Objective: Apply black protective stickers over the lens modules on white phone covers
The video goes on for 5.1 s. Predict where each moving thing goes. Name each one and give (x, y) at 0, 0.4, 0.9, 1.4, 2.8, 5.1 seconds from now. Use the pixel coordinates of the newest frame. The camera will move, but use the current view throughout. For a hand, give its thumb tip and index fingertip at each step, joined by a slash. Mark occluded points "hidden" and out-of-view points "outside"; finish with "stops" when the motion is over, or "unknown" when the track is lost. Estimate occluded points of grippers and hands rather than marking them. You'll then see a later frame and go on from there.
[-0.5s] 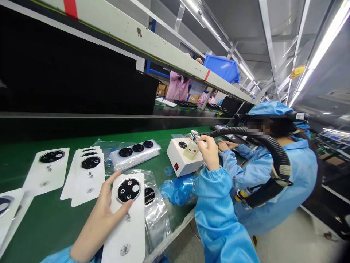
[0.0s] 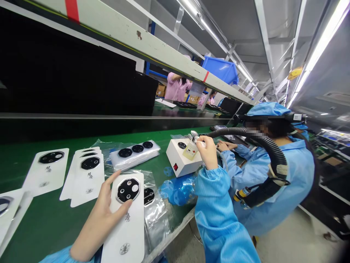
white phone cover: (125, 218) (125, 218) (126, 218) (125, 218) (123, 212) (119, 213)
white cleaning cloth: (201, 142) (203, 143) (202, 134) (195, 134) (139, 199) (146, 208)
left hand: (132, 188)/(121, 170) (132, 188)/(120, 170) (131, 188)/(120, 170) (132, 187)/(120, 170) (131, 201)/(113, 170) (129, 206)/(109, 169)
right hand: (196, 139)/(198, 138) (198, 139)/(199, 139) (202, 137)/(198, 137) (200, 136)/(196, 138) (135, 196)/(130, 199) (142, 203)/(136, 203)

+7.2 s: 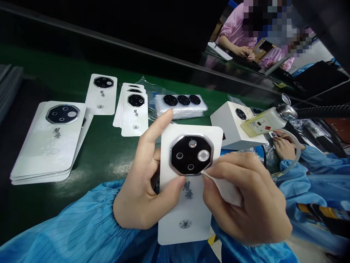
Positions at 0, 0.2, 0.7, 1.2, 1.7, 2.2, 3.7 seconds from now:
white phone cover: (188, 184) (187, 177) (183, 165) (189, 180) (188, 186) (189, 179) (188, 160)
white cleaning cloth: (227, 190) (215, 183) (201, 174) (225, 185) (229, 193) (217, 182) (202, 174)
left hand: (186, 171)/(176, 105) (183, 173)/(171, 111) (182, 167)/(177, 120) (184, 174)/(170, 112) (180, 173)/(170, 109) (183, 174)/(172, 116) (182, 172)/(194, 127)
right hand: (210, 174)/(209, 177) (201, 169)/(200, 171) (192, 162)/(190, 165) (206, 170)/(208, 174) (209, 177)/(208, 181) (203, 170)/(202, 172) (193, 160)/(188, 165)

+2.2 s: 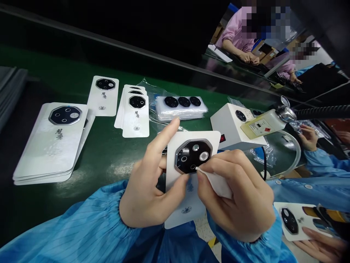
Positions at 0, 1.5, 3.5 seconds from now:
white phone cover: (190, 180) (189, 161) (193, 195)
white cleaning cloth: (218, 183) (202, 175) (245, 198)
left hand: (183, 175)/(174, 118) (183, 173)/(195, 129) (192, 179)/(182, 122)
right hand: (204, 171)/(203, 173) (193, 162)/(189, 166) (228, 175)/(239, 181)

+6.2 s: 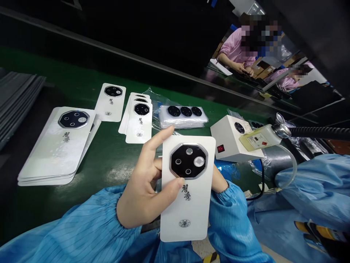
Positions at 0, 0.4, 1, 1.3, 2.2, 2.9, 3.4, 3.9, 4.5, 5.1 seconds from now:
white phone cover: hidden (187, 189) (187, 192) (187, 199) (188, 204) (183, 204) (183, 205) (185, 206) (186, 206) (188, 203)
black protective lens sticker: hidden hidden (198, 168) (192, 167) (196, 172) (194, 174) stops

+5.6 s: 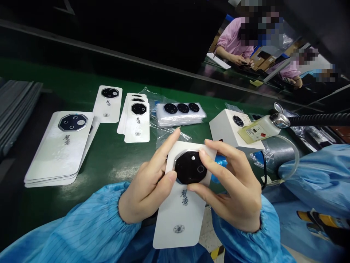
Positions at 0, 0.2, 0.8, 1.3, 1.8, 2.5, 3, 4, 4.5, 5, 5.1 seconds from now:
white phone cover: (184, 194) (182, 195) (181, 195) (181, 198) (181, 195) (177, 189) (183, 190) (191, 187) (185, 182) (181, 192) (184, 195)
black protective lens sticker: (191, 167) (189, 167) (189, 168) (188, 166) (188, 167) (185, 163) (191, 169) (197, 175) (189, 159) (185, 157) (185, 156)
right hand: (190, 183)/(200, 155) (191, 182)/(199, 156) (189, 183)/(198, 155) (190, 180)/(198, 152) (190, 182)/(199, 155) (192, 172)/(202, 138) (201, 155)/(204, 164) (207, 174)/(217, 183) (195, 169)/(193, 174) (191, 164)/(188, 168) (191, 162)/(187, 164)

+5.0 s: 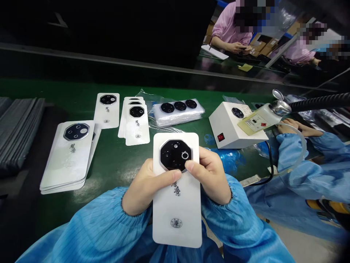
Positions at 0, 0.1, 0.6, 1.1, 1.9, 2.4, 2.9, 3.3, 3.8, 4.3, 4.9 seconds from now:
white phone cover: (177, 189) (180, 191) (178, 185) (182, 186) (135, 122) stops
white phone cover: (70, 153) (70, 153) (70, 153) (70, 153) (70, 153) (39, 159) hidden hidden (191, 197) (182, 179) (185, 179)
black protective lens sticker: (176, 155) (176, 155) (177, 156) (187, 166) (133, 109) stops
left hand: (182, 170)/(182, 178) (178, 167)/(179, 182) (176, 169)/(174, 183) (181, 177)/(176, 184) (130, 119)/(125, 114) (98, 128)/(87, 122) (107, 120)/(89, 103) (181, 155)/(168, 127) (173, 151)/(169, 139) (174, 159)/(175, 150) (176, 160)/(176, 152)
right hand: (185, 162)/(184, 165) (186, 159)/(183, 162) (181, 168)/(180, 167) (193, 153)/(201, 162) (189, 135)/(184, 138) (183, 140)/(181, 143) (180, 142)/(179, 145) (183, 138)/(182, 133) (183, 147)/(173, 140) (188, 142)/(189, 145) (188, 146)/(190, 150)

